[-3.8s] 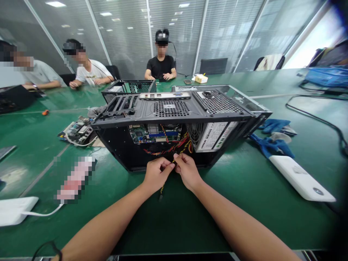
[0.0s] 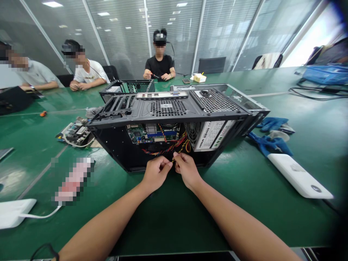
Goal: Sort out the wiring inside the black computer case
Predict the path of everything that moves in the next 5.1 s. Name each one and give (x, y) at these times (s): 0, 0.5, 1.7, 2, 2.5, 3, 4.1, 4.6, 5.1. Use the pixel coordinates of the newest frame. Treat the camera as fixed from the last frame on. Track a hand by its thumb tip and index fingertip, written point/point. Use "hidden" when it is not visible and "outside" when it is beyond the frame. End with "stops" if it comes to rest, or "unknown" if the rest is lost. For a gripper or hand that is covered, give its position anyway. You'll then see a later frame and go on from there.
left hand: (171, 163)/(170, 168) (171, 164)/(170, 166) (172, 164)/(171, 165) (168, 160)/(171, 163) (168, 160)/(169, 161) (171, 161)/(170, 162) (172, 159)/(172, 162) (170, 157)/(171, 160) (169, 155)/(170, 159)

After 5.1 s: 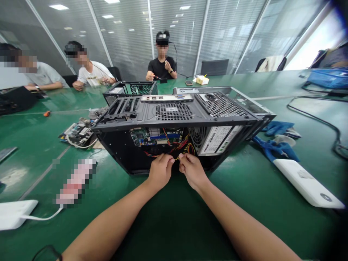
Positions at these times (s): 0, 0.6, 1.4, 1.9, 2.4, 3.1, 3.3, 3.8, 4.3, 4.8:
left hand: (172, 159)/(173, 163) (176, 165)/(175, 167) (174, 163)/(175, 164) stops

